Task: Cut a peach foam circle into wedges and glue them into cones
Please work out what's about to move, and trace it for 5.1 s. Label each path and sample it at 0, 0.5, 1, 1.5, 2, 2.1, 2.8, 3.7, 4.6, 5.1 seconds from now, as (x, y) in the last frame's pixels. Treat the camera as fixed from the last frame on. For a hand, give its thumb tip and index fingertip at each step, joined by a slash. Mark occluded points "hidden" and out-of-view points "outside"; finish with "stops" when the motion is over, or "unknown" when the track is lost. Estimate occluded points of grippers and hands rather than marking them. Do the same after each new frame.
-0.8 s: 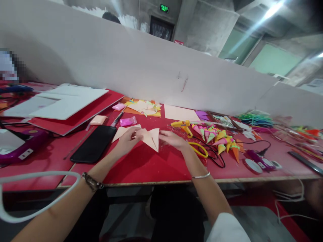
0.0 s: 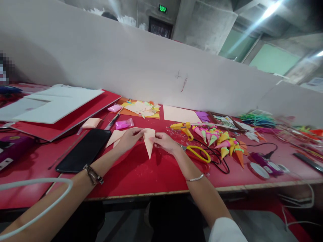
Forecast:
peach foam cone: (149, 140) (152, 133) (152, 133) (150, 134) (150, 140) (150, 141) (152, 141) (149, 143) (154, 137) (153, 144)
left hand: (146, 131)/(146, 135) (147, 138)/(147, 136) (144, 134)/(144, 138) (139, 130)/(140, 135) (144, 140)/(138, 147) (146, 142)/(137, 149) (145, 144)/(145, 151) (146, 148)/(137, 155) (134, 143)/(122, 151) (134, 137)/(124, 144)
right hand: (151, 139)/(149, 140) (151, 135)/(151, 134) (151, 134)/(151, 135) (151, 134)/(150, 136) (148, 140)/(148, 140) (148, 140)/(148, 140) (155, 130)/(157, 139) (150, 134)/(158, 142) (160, 128)/(166, 137) (158, 132)/(167, 140)

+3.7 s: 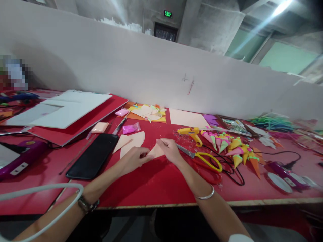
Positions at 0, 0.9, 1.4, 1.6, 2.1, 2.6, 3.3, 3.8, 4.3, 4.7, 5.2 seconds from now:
scissors with yellow and red handles: (195, 155) (195, 155) (195, 155) (195, 155) (195, 155) (195, 155) (195, 155) (195, 155) (196, 156) (192, 155) (184, 155)
peach foam cone: (157, 151) (161, 144) (161, 152) (160, 153) (160, 155) (158, 155) (156, 156) (156, 148) (152, 141) (155, 124) (149, 120)
left hand: (154, 156)/(144, 163) (141, 151)/(129, 158) (141, 144)/(131, 151) (145, 144)/(134, 152) (152, 138)/(144, 147) (153, 145)/(141, 152) (155, 151)/(154, 151) (157, 153)/(149, 157) (155, 149)/(149, 155) (159, 130)/(155, 134) (154, 125)/(150, 130)
right hand: (158, 141)/(165, 149) (168, 134)/(174, 144) (166, 139)/(175, 148) (163, 142)/(172, 150) (165, 143)/(174, 152) (163, 143)/(173, 152) (159, 143)/(170, 153) (197, 156)/(194, 153) (201, 165)/(202, 156) unknown

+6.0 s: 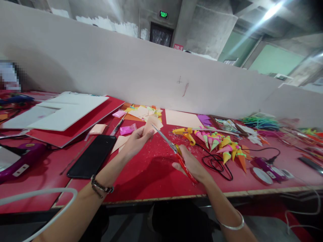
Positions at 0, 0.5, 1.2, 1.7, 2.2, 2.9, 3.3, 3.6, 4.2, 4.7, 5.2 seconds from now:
scissors with yellow and red handles: (177, 151) (176, 151) (176, 152) (174, 154) (173, 156) (176, 157) (181, 154) (171, 148) (150, 140) (155, 144) (155, 144)
peach foam cone: (151, 126) (152, 128) (153, 133) (151, 136) (150, 138) (138, 131) (138, 133) (136, 134) (135, 137) stops
small peach foam scrap: hidden hidden hidden (158, 130) (155, 133) (145, 126) (145, 128) (142, 130) (142, 133) (141, 118) (138, 115)
left hand: (153, 131)/(149, 139) (155, 132)/(150, 140) (155, 137)/(149, 145) (155, 138)/(154, 141) (154, 134)/(153, 142) (143, 127)/(135, 138) (142, 130)/(135, 142) (139, 131)/(132, 144) (139, 133)/(132, 145) (141, 138)/(139, 136) (137, 137)/(133, 143)
right hand: (173, 163)/(177, 154) (171, 162)/(177, 157) (172, 162)/(176, 158) (170, 164)/(179, 162) (170, 165)/(178, 164) (173, 164)/(182, 164) (182, 159)/(186, 158) (171, 151)/(176, 151) (148, 139)/(150, 139) (143, 120)/(142, 123) (142, 118)/(139, 119)

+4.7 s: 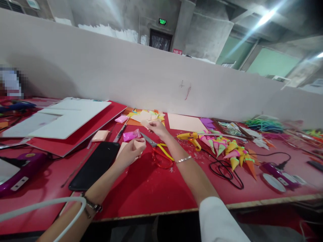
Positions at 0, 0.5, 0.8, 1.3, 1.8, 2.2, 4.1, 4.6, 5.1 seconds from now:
peach foam cone: (139, 143) (138, 145) (138, 144) (143, 147) (140, 148) (143, 151) hidden hidden (127, 152)
peach foam wedge: (131, 150) (131, 150) (131, 150) (131, 150) (131, 150) (131, 150) (137, 158) (141, 158) (138, 154)
left hand: (146, 146)/(144, 143) (142, 144)/(138, 151) (144, 146)/(139, 145) (148, 149)/(145, 145) (147, 151)/(146, 145) (143, 160)/(150, 149) unknown
right hand: (147, 126)/(147, 128) (146, 123)/(143, 124) (141, 145)/(137, 139) (146, 154)/(140, 139) (149, 156)/(141, 145) (144, 167)/(138, 160) (138, 156)/(137, 156) (157, 157)/(157, 148) (172, 160)/(169, 153)

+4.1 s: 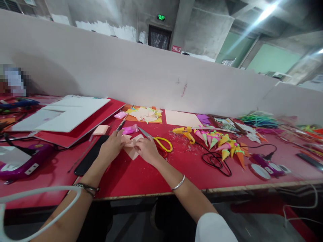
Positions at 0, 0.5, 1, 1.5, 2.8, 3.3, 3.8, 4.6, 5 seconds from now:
scissors with yellow and red handles: (154, 139) (154, 140) (157, 142) (194, 157) stops
peach foam wedge: (134, 148) (137, 147) (134, 144) (149, 150) (161, 165) (163, 161) (161, 167) (165, 164) (164, 165)
right hand: (135, 147)/(134, 147) (152, 148)/(152, 140) (166, 151)/(164, 145) (207, 170)/(202, 162) (169, 179)/(167, 171) (171, 159)/(170, 164) (170, 174)/(164, 171) (175, 174)/(174, 175) (175, 172)/(175, 174)

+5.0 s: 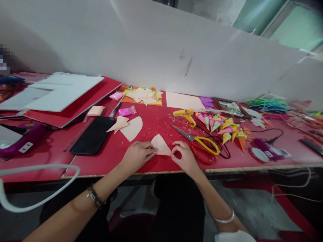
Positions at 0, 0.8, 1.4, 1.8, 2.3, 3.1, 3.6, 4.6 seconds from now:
left hand: (156, 153)/(157, 152) (155, 151)/(150, 155) (152, 153)/(149, 154) (154, 158)/(155, 157) (153, 153)/(146, 158) (152, 153)/(147, 158) (155, 154)/(147, 157) (152, 157)/(165, 155)
right hand: (173, 153)/(173, 155) (172, 152)/(172, 154) (171, 151)/(172, 153) (174, 156)/(171, 156) (172, 153)/(172, 154) (176, 153)/(171, 147) (170, 154)/(167, 149) (172, 151)/(170, 151)

